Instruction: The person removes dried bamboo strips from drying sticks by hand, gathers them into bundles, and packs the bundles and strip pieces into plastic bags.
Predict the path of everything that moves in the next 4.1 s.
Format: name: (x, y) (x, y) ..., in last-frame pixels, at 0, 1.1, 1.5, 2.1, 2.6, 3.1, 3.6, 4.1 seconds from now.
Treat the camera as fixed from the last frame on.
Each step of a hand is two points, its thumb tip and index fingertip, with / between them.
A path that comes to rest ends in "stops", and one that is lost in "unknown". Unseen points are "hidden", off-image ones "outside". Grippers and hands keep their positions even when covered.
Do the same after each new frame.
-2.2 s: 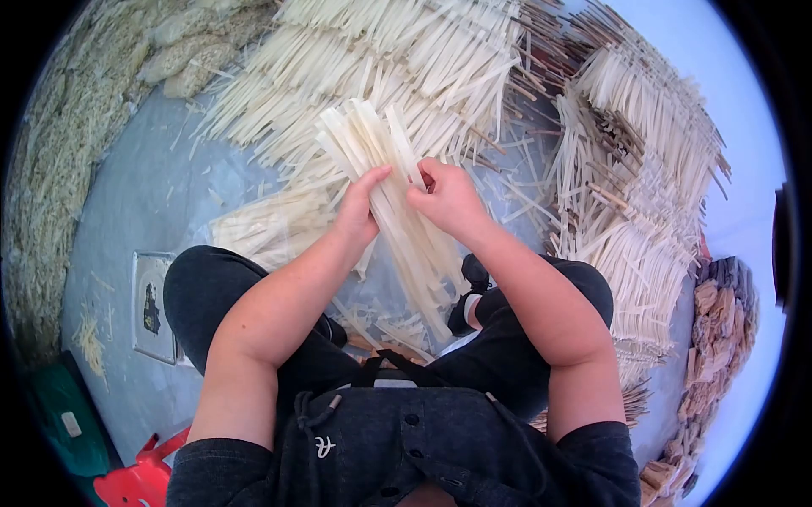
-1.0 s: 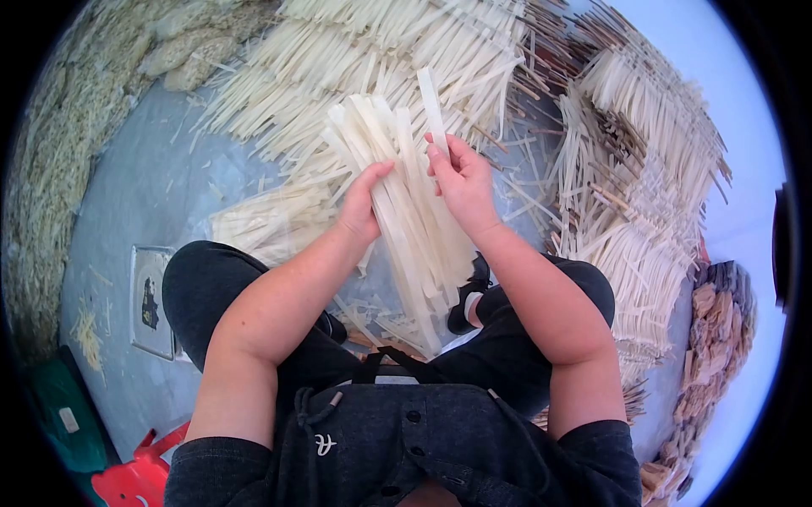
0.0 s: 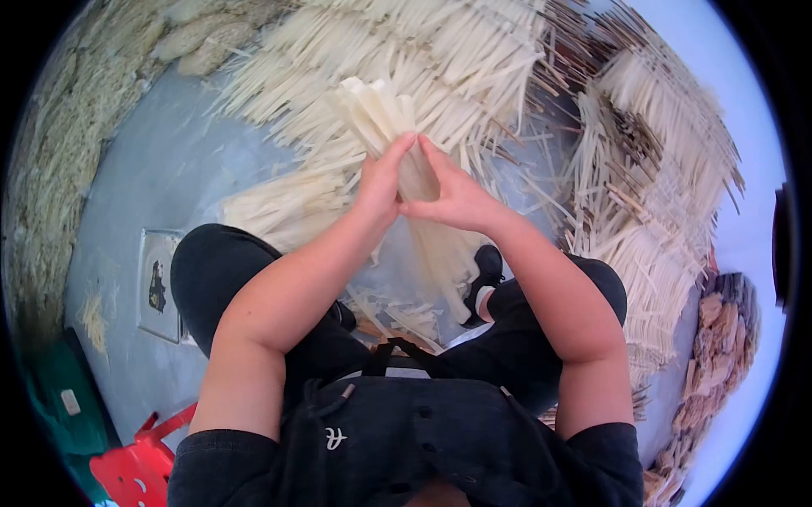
bundle of pale bamboo strips: (414, 181) (294, 160) (346, 130) (322, 183) (317, 205) (293, 209) hidden hidden
left hand: (412, 140)/(402, 135) (241, 115)/(252, 104) (284, 154)/(294, 151) (285, 215)/(286, 210) (274, 203)/(274, 195) (278, 207)/(278, 198) (284, 206)/(281, 205) (281, 205)/(279, 210)
right hand: (412, 203)/(429, 134) (315, 185)/(276, 99) (350, 149)/(340, 83) (348, 202)/(324, 163) (353, 204)/(318, 189) (304, 206)/(284, 189) (330, 184)/(343, 171) (330, 187)/(337, 169)

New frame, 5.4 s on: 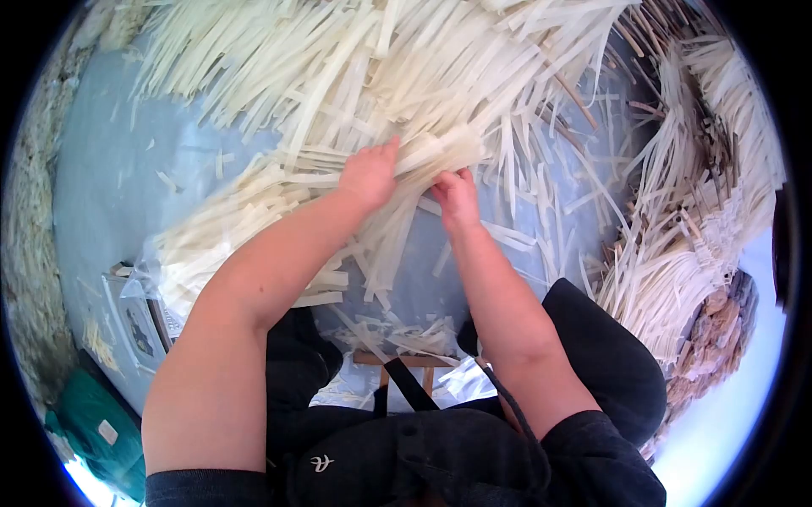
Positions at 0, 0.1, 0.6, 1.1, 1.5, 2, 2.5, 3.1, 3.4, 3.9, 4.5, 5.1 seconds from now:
bundle of pale bamboo strips: (416, 171) (419, 178) (465, 193) (579, 309) (475, 473) (467, 471) (369, 470) (452, 506) (448, 490) (448, 474) (425, 451) (473, 486)
left hand: (392, 182)/(389, 140) (402, 181)/(394, 142) (478, 230)/(459, 153) (658, 304)/(550, 111) outside/(526, 410) (516, 499)/(524, 401) outside/(439, 386) outside/(522, 466) outside/(511, 463) outside/(499, 452) (430, 458)/(462, 415) (497, 497)/(514, 434)
right hand: (438, 168)/(445, 160) (442, 177)/(448, 164) (527, 164)/(498, 147) unknown

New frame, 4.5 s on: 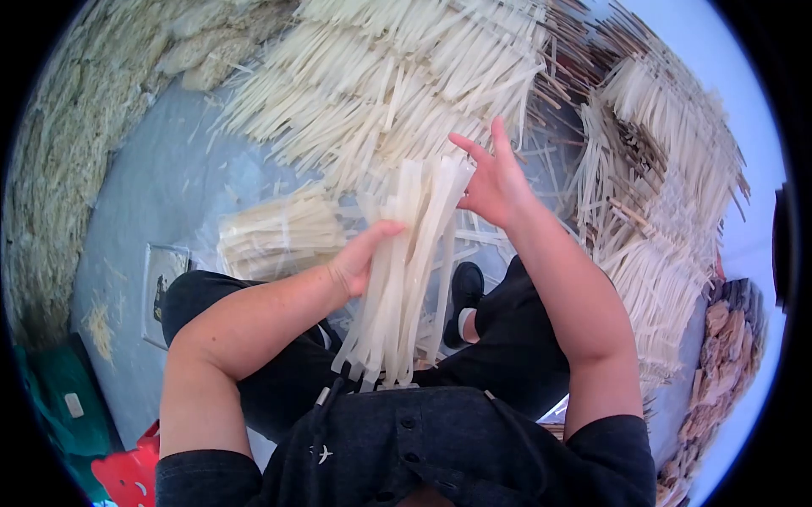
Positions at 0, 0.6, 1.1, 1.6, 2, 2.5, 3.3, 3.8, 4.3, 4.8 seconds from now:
clear plastic bag of bamboo strips: (278, 233) (278, 233) (278, 233) (278, 233) (278, 233) (278, 233) (283, 236) (279, 240) (273, 243) (263, 249)
bundle of pale bamboo strips: (403, 260) (433, 247) (426, 248) (427, 252) (423, 245) (351, 162) (373, 175) (339, 197) (313, 204) (253, 202)
left hand: (403, 224)/(424, 234) (441, 219)/(450, 219) (439, 213)/(452, 217) (440, 216)/(451, 214) (450, 213)/(446, 200) (357, 100)/(359, 100) (282, 199)/(279, 202) (292, 220)/(293, 207) (281, 265)/(289, 270) (280, 266)/(288, 260)
right hand: (481, 127)/(445, 145) (431, 138)/(430, 129) (429, 127)/(423, 116) (402, 164)/(392, 143) (393, 164)/(393, 117) (344, 207)/(373, 119) (365, 178)/(374, 163) (334, 207)/(340, 191) (307, 213)/(306, 203) (252, 220)/(252, 211)

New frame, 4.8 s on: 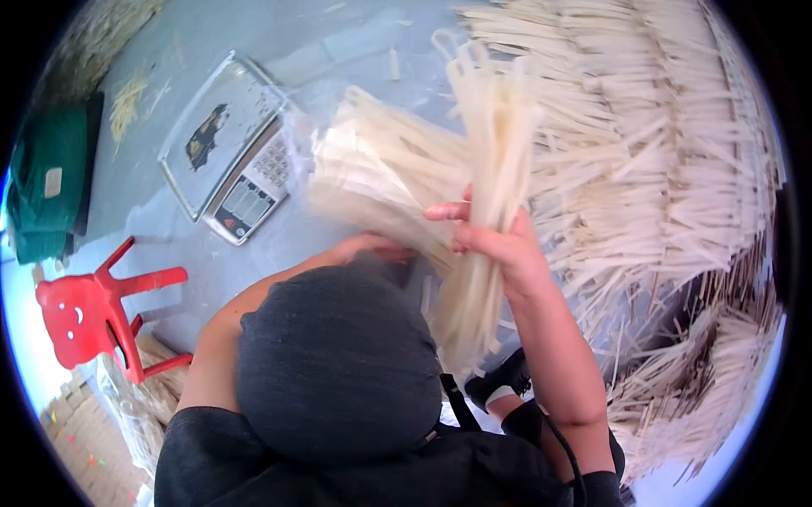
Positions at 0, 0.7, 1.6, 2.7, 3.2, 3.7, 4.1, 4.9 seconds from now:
clear plastic bag of bamboo strips: (387, 171) (308, 79) (213, 136) stops
bundle of pale bamboo strips: (488, 209) (267, 138) (245, 151) (466, 252) (484, 294) (417, 274) stops
left hand: (407, 241)/(416, 230) (344, 162)/(365, 127) (247, 186)/(242, 168) (392, 242)/(400, 239) (378, 214)/(383, 213) (232, 104)/(230, 83) (262, 128)/(260, 110) (341, 180)/(351, 167)
right hand: (461, 231)/(462, 197) (351, 172)/(345, 90) (316, 192)/(301, 131) (456, 268)/(475, 246) (474, 284)/(501, 277) (453, 170)/(464, 154) (270, 123)/(280, 112) (548, 244)/(551, 248)

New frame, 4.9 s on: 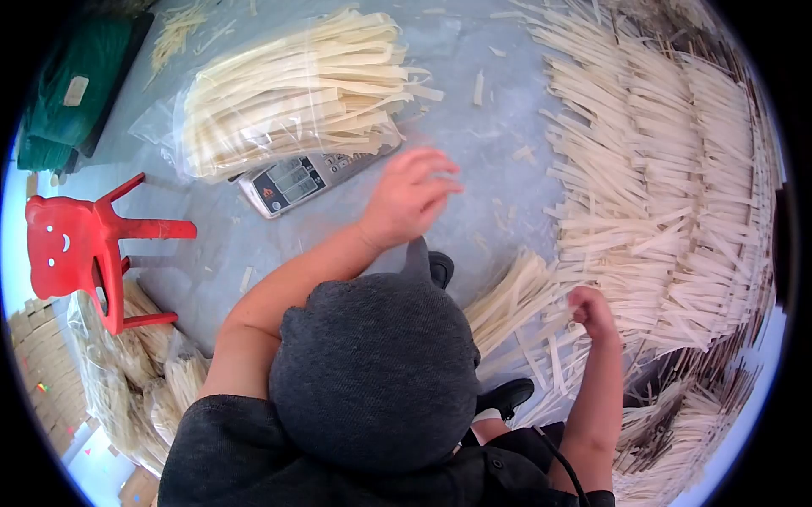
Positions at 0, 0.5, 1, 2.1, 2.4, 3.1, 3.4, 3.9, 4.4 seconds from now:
single pale bamboo strip: hidden hidden hidden (478, 110) (522, 154) (523, 297) hidden hidden hidden
left hand: (438, 195)/(457, 188) (451, 209)/(467, 204) (420, 96)/(417, 91) (377, 90)/(389, 63) (364, 87)/(381, 55) (451, 280)/(455, 272) (454, 271)/(465, 265) (425, 159)/(441, 135) (358, 142)/(356, 107)
right hand: (575, 297)/(577, 301) (538, 264)/(550, 272) (523, 247)/(524, 248) (554, 149)/(543, 153) (603, 208)/(595, 210) (579, 276)/(582, 284) (541, 252)/(548, 255) (490, 275)/(493, 265) (393, 129)/(397, 113)

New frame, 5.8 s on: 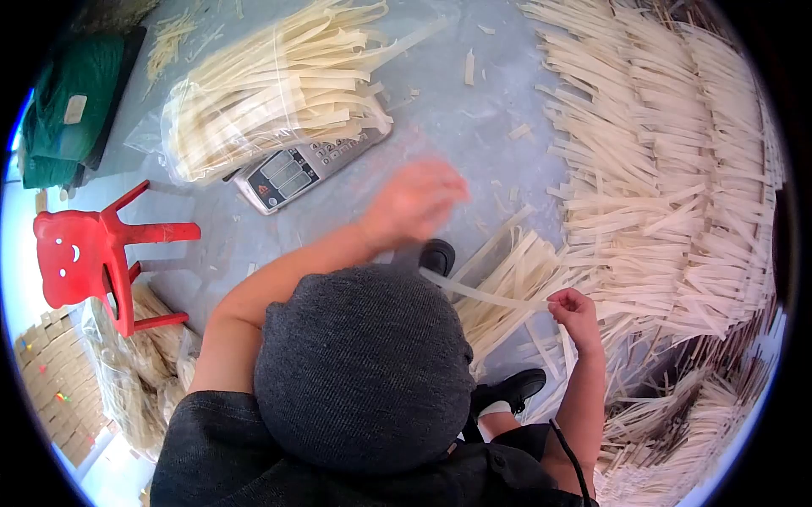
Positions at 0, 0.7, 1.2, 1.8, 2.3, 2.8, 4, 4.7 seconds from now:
clear plastic bag of bamboo strips: (266, 98) (266, 98) (266, 98) (266, 98) (266, 98) (273, 80) (539, 361) (514, 329)
bundle of pale bamboo strips: (505, 294) (512, 295) (518, 313) (515, 313) (516, 311) (524, 312) (522, 421) (522, 421)
single pale bamboo strip: (482, 297) (444, 293) (465, 314) (465, 313) hidden hidden hidden hidden
left hand: (451, 205)/(466, 197) (449, 246)/(455, 235) (407, 71)/(420, 55) (382, 116)/(389, 96) (393, 112)/(392, 105) (288, 46)/(271, 32) (516, 293)/(519, 284) (502, 281)/(489, 267)
right hand: (552, 309)/(551, 301) (479, 311)/(473, 292) (489, 327)/(490, 305) (491, 321)/(491, 302) (488, 318)/(489, 302) (504, 341)/(507, 320) (602, 372)/(592, 339) (569, 335)/(566, 328)

